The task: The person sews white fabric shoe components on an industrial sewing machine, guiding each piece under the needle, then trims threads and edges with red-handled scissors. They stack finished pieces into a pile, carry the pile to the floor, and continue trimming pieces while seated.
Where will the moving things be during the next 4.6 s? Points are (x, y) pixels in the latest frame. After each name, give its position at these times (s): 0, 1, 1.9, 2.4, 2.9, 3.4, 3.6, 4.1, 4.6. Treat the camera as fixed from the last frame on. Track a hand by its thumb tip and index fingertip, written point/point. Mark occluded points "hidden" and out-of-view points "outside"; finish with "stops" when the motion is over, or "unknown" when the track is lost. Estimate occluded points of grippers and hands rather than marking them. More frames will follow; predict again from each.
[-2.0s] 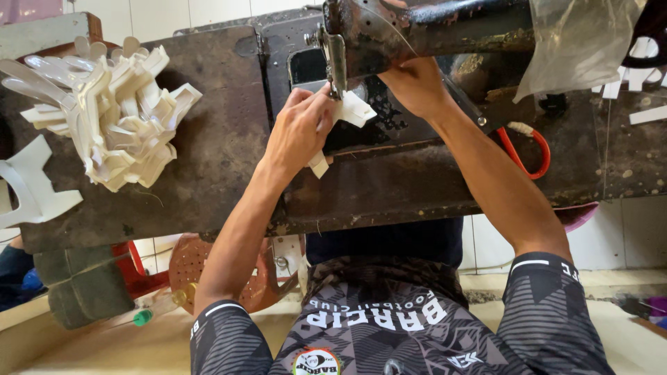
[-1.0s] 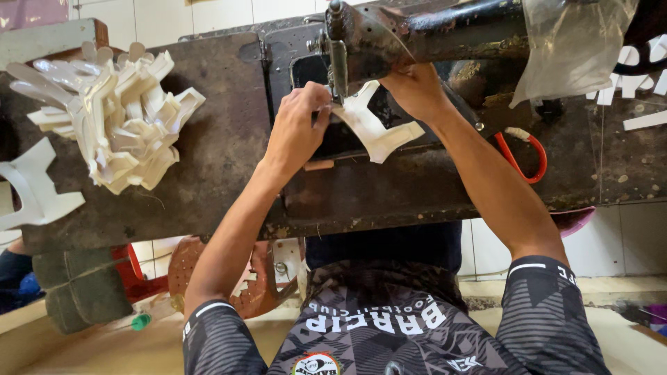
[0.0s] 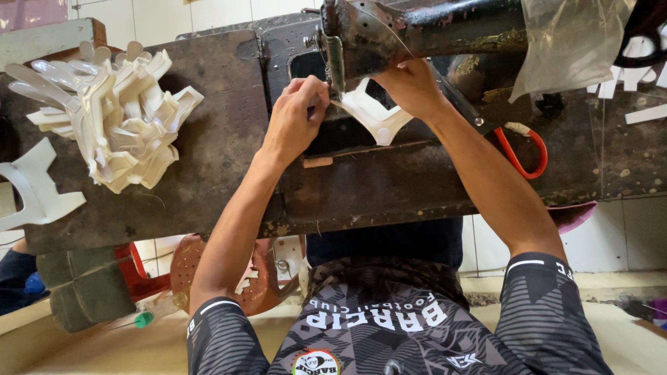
white fabric shoe piece: (376, 119) (333, 99) (328, 82) (323, 64) (308, 30) (283, 62) (272, 79) (261, 130) (287, 179)
left hand: (319, 104)/(320, 98) (336, 120)/(325, 88) (337, 124)/(327, 84) (335, 113)/(330, 83) (334, 106)/(333, 84) (330, 114)/(325, 91) (330, 119)/(322, 96) (348, 136)/(324, 109) (354, 145)/(333, 121)
right hand: (361, 60)/(355, 60) (363, 122)/(351, 108) (363, 121)/(352, 111) (364, 89)/(368, 87) (365, 77)/(371, 88) (366, 79)/(366, 86) (365, 78)/(370, 92) (362, 79)/(377, 93) (364, 79)/(376, 94)

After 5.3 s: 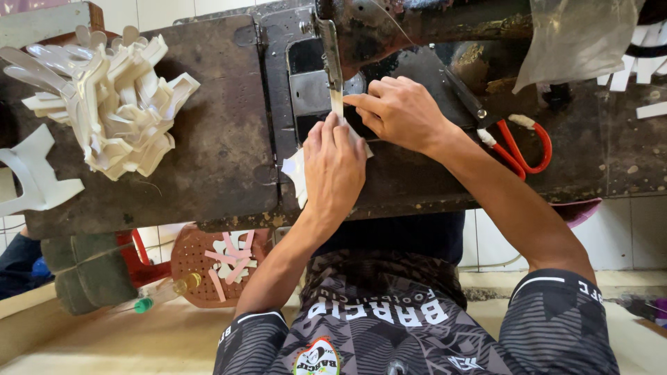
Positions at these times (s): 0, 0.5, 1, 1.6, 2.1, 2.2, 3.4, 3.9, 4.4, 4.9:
white fabric shoe piece: (304, 165) (329, 127) (331, 118) (333, 112) (330, 107) (327, 103) (299, 57) (293, 57) stops
white fabric shoe piece: (35, 178) (35, 178) (35, 178) (35, 178) (35, 178) (35, 178) (35, 178) (16, 169) (207, 150) (339, 180)
left hand: (361, 141)/(343, 123) (363, 134)/(343, 102) (356, 128)/(341, 96) (346, 123)/(324, 98) (342, 118)/(325, 88) (339, 116)/(322, 95) (298, 112)/(288, 95) outside (218, 244)/(202, 232) (323, 187)/(321, 176)
right hand: (360, 112)/(349, 102) (361, 113)/(350, 100) (364, 111)/(349, 97) (365, 111)/(349, 95) (366, 111)/(351, 95) (367, 111)/(351, 95) outside (275, 191)/(263, 169) (218, 174)/(233, 170) (335, 178)/(329, 155)

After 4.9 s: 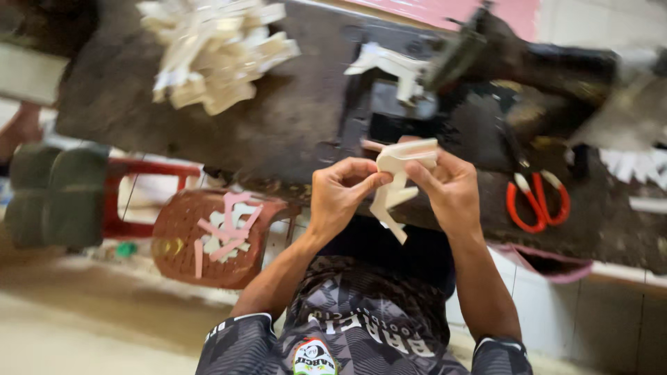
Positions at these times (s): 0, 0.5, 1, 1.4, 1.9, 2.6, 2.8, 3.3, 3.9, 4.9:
white fabric shoe piece: (394, 68) (394, 68) (394, 68) (394, 68) (394, 68) hidden hidden hidden (291, 39) hidden
white fabric shoe piece: (399, 175) (435, 158) (425, 158) (432, 145) (434, 138) (434, 132) (432, 123) (432, 123) (432, 123) (441, 125)
red-handled scissors: (529, 182) (529, 182) (529, 182) (529, 182) (529, 182) (524, 185) (533, 183) (472, 141) (467, 167) (557, 181)
left hand: (384, 177)/(381, 168) (412, 152)/(407, 139) (399, 160)/(406, 147) (401, 147)/(406, 137) (403, 138)/(406, 129) (397, 130)/(399, 121) (387, 96)/(392, 89) (417, 65)/(423, 50) (288, 21)/(271, 13) (417, 135)/(429, 114)
right hand: (410, 166)/(408, 148) (430, 141)/(447, 131) (415, 139)/(418, 125) (443, 98)/(438, 87) (439, 112)/(437, 113) (511, 206)/(534, 182) (507, 203)/(534, 172) (433, 160)/(465, 154) (458, 183)/(476, 169) (486, 182)/(518, 160)

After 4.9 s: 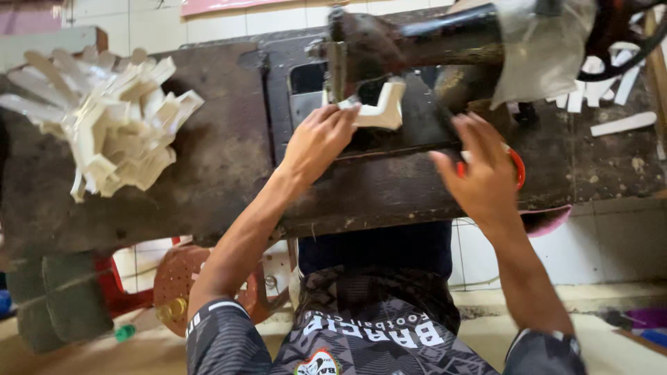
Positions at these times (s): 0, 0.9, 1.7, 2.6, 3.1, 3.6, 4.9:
white fabric shoe piece: (373, 112) (374, 100) (361, 121) (366, 125) (358, 133) (349, 128) (349, 118)
red-handled scissors: (479, 151) (489, 137) stops
left hand: (354, 130)/(357, 106) (365, 119)/(361, 92) (363, 143)/(366, 121) (354, 144)/(360, 122) (341, 148)/(349, 130) (332, 139)/(337, 125) (338, 144)/(351, 127)
right hand: (436, 155)/(458, 124) (364, 115)/(365, 103) (372, 86)/(375, 87) (369, 94)/(368, 94) (368, 92)/(364, 91) (370, 155)/(368, 141) (376, 137)/(367, 127)

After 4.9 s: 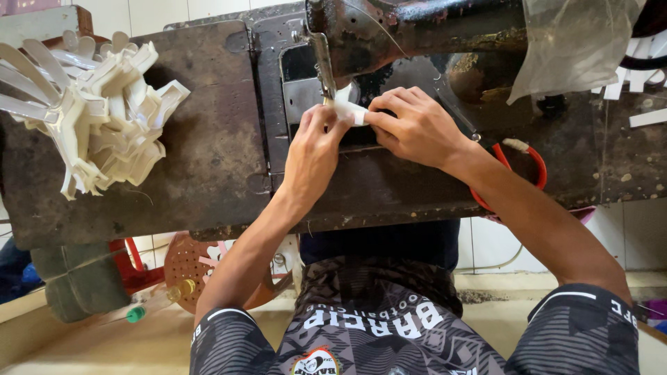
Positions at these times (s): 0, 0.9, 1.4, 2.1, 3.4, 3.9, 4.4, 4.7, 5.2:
white fabric shoe piece: (347, 107) (362, 87) (354, 87) (303, 66) (277, 73) (276, 65) (283, 64) (279, 69) (287, 118)
left hand: (335, 135)/(349, 117) (334, 121)/(330, 111) (330, 111)/(319, 81) (318, 114)/(311, 93) (330, 108)/(310, 94) (321, 101)/(310, 89) (266, 67)/(256, 55) (265, 78)/(244, 58) (417, 159)/(426, 149)
right hand: (377, 128)/(367, 117) (360, 146)/(344, 131) (361, 76)/(374, 94) (359, 78)/(364, 87) (471, 109)/(469, 84) unknown

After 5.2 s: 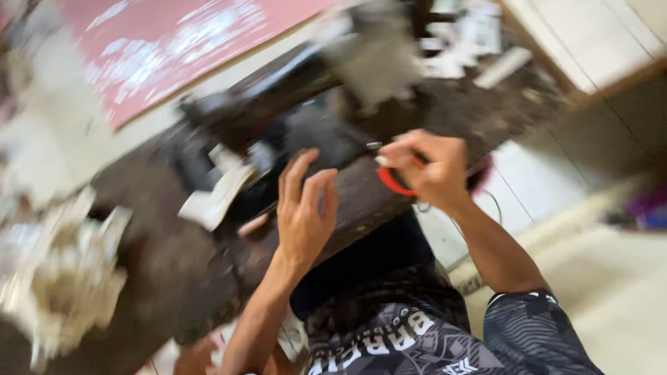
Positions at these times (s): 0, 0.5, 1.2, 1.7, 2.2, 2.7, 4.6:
white fabric shoe piece: (217, 196) (217, 196) (217, 196) (217, 196) (217, 196) (230, 167) (227, 165)
narrow white fabric strip: (502, 68) (519, 62) (514, 130) (414, 189) (158, 224) (146, 237) (146, 237)
narrow white fabric strip: hidden hidden (524, 130) (518, 100) (333, 157) (275, 159) (251, 166)
left hand: (331, 179)/(330, 168) (530, 70)/(530, 51) (515, 116)/(512, 114) (416, 173)/(415, 169) (150, 217)/(147, 218) (263, 186)/(255, 172) (257, 182)/(253, 166)
right hand: (396, 147)/(394, 151) (549, 63)/(553, 60) (532, 118)/(554, 111) (508, 106)/(527, 103) (343, 155)/(342, 145) (281, 154)/(278, 151) (300, 150)/(291, 142)

